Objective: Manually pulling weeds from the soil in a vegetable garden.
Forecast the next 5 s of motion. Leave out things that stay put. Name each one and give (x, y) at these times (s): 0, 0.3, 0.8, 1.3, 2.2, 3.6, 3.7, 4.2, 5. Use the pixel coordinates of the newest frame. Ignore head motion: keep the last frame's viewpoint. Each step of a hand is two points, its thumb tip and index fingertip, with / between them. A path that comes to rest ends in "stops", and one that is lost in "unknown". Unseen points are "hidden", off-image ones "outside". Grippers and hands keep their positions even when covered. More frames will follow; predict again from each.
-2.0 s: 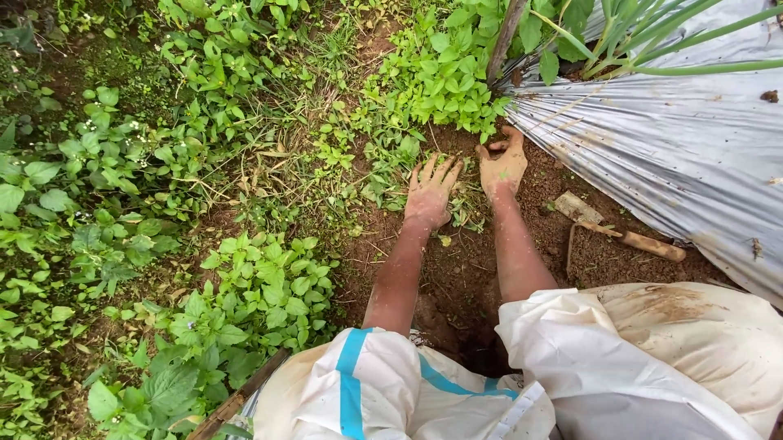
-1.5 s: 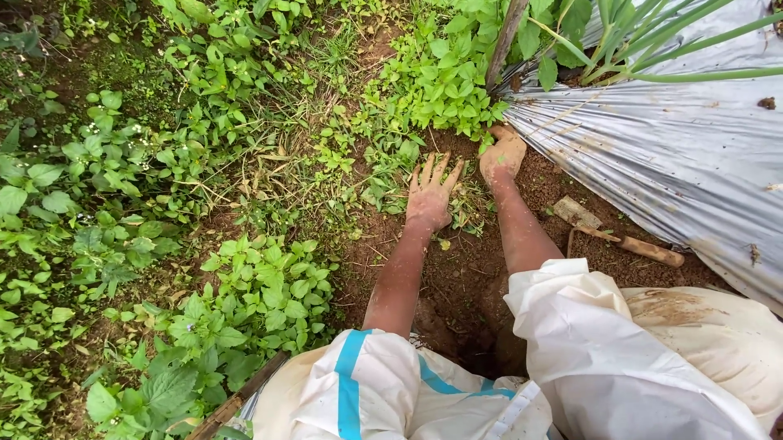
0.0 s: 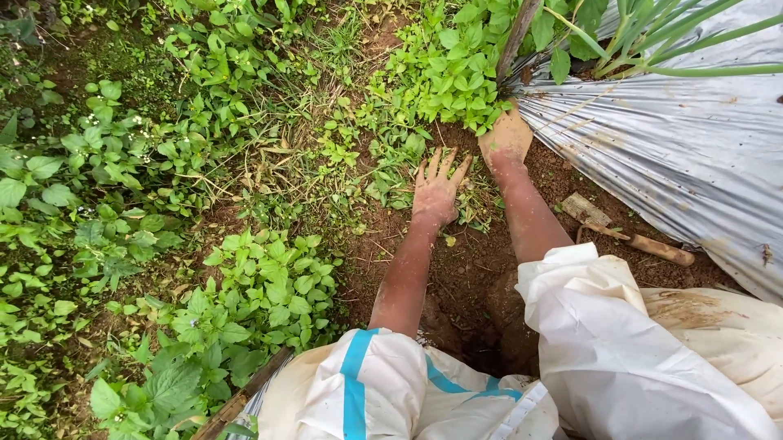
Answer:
small green weed sprig: (497, 115) (494, 130) (497, 119) (497, 113) (460, 151) (444, 148) stops
bunch of leafy green weeds: (482, 106) (482, 106) (482, 106) (482, 106) (482, 106) (487, 102) (485, 102) (520, 117) (535, 107)
right hand: (485, 120)/(498, 117) (484, 140)/(496, 138) (488, 131)/(492, 127) (480, 135)/(488, 121) (479, 162)/(476, 160) (482, 117)/(490, 122) (478, 114)/(488, 116) (500, 117)/(512, 122) (499, 111)/(516, 119)

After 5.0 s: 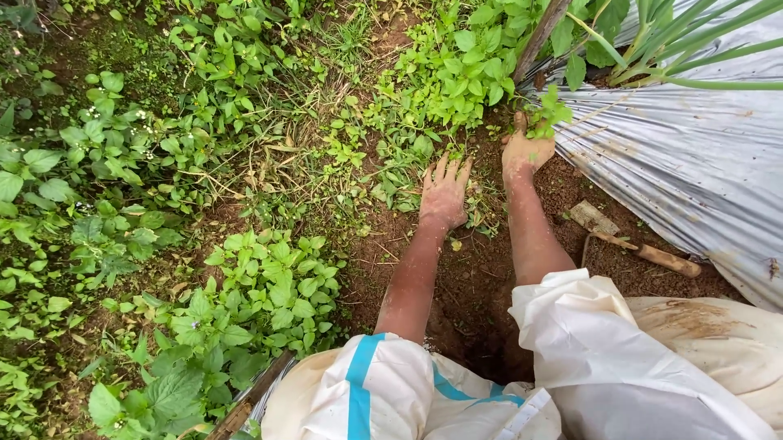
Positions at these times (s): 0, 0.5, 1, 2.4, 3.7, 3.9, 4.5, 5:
bunch of leafy green weeds: (548, 112) (491, 109) (495, 140) (469, 123) (523, 115) (466, 122) (507, 113) (460, 91)
right hand: (512, 115)/(527, 124) (483, 125)/(495, 126) (480, 152)/(487, 162) (479, 133)/(480, 126) (491, 123)/(499, 124) (467, 114)/(474, 112) (482, 138)/(491, 137) (466, 114)/(479, 105)

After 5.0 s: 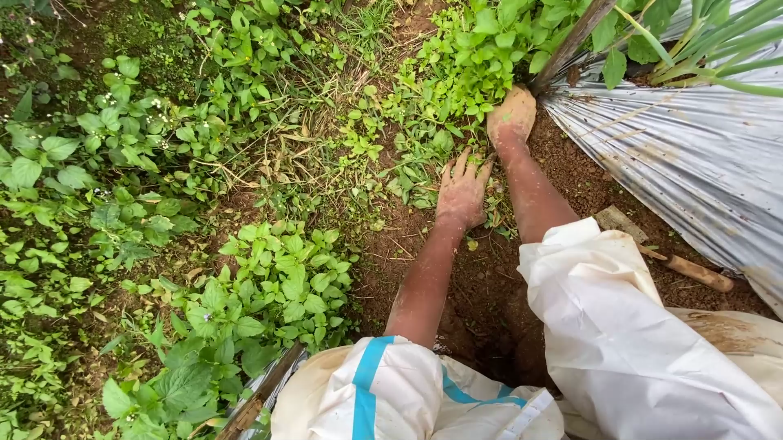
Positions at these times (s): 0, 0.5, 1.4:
bunch of leafy green weeds: (488, 83) (528, 107) (510, 81)
right hand: (492, 108)/(507, 99) (523, 99)/(530, 98) (498, 115)/(517, 107)

